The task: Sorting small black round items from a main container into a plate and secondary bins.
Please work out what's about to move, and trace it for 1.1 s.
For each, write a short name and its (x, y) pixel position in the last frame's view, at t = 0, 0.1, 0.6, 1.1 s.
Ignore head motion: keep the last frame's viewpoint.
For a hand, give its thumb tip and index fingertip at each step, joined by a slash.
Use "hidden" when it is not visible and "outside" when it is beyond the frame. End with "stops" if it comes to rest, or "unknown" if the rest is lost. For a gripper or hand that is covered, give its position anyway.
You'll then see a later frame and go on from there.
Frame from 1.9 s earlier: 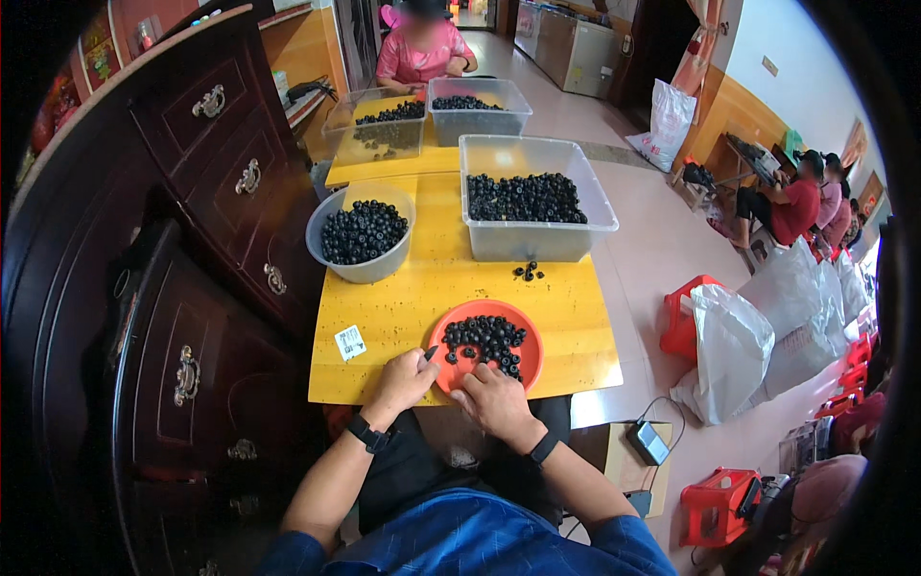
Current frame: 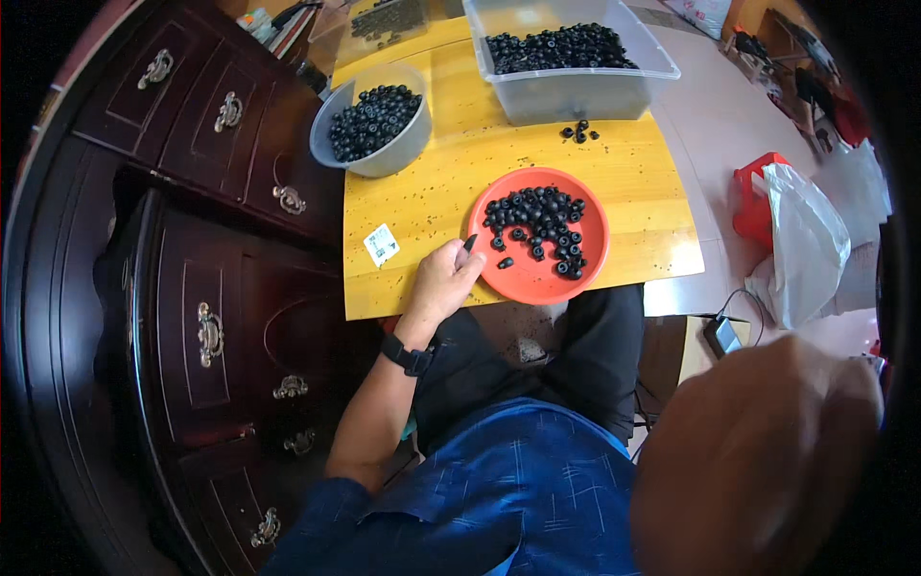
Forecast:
handful of small black round pieces: hidden hidden (587, 288) (561, 295)
left hand: (482, 256)/(464, 269) (485, 256)/(468, 269) (475, 257)/(460, 264) (547, 314)/(544, 284)
right hand: (804, 446)/(725, 472) (836, 401)/(769, 442) (599, 229)/(565, 282) (577, 250)/(534, 244)

